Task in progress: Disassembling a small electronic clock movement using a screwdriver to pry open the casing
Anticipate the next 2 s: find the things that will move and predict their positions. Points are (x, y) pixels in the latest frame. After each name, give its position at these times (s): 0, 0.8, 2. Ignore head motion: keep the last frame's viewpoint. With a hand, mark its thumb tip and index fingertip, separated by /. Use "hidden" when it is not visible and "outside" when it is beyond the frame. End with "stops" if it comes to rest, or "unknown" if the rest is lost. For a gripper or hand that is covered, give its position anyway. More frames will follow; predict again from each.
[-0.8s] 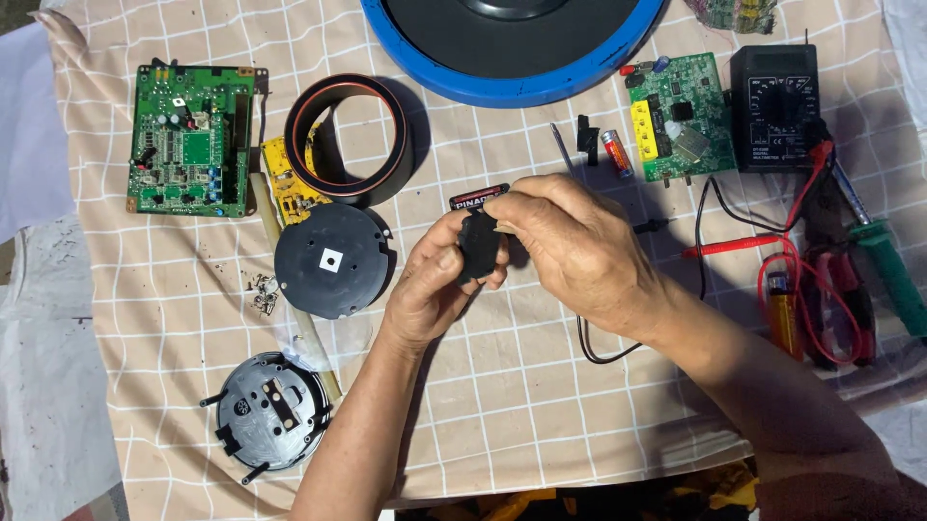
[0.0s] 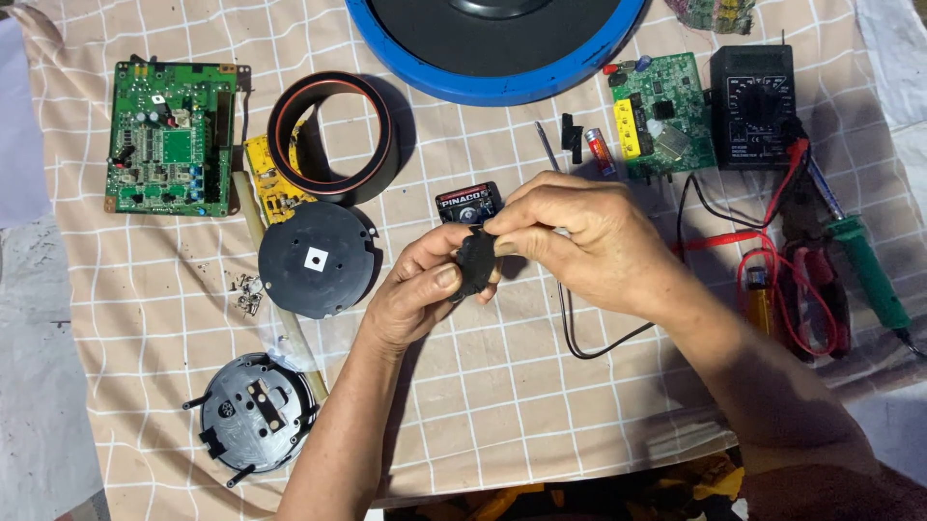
small black clock movement: (475, 262) (462, 261) (474, 236)
left hand: (453, 278)/(485, 248) (436, 277)/(477, 235) (465, 278)/(468, 219)
right hand: (500, 236)/(490, 227) (492, 237)/(479, 217) (498, 217)/(496, 218)

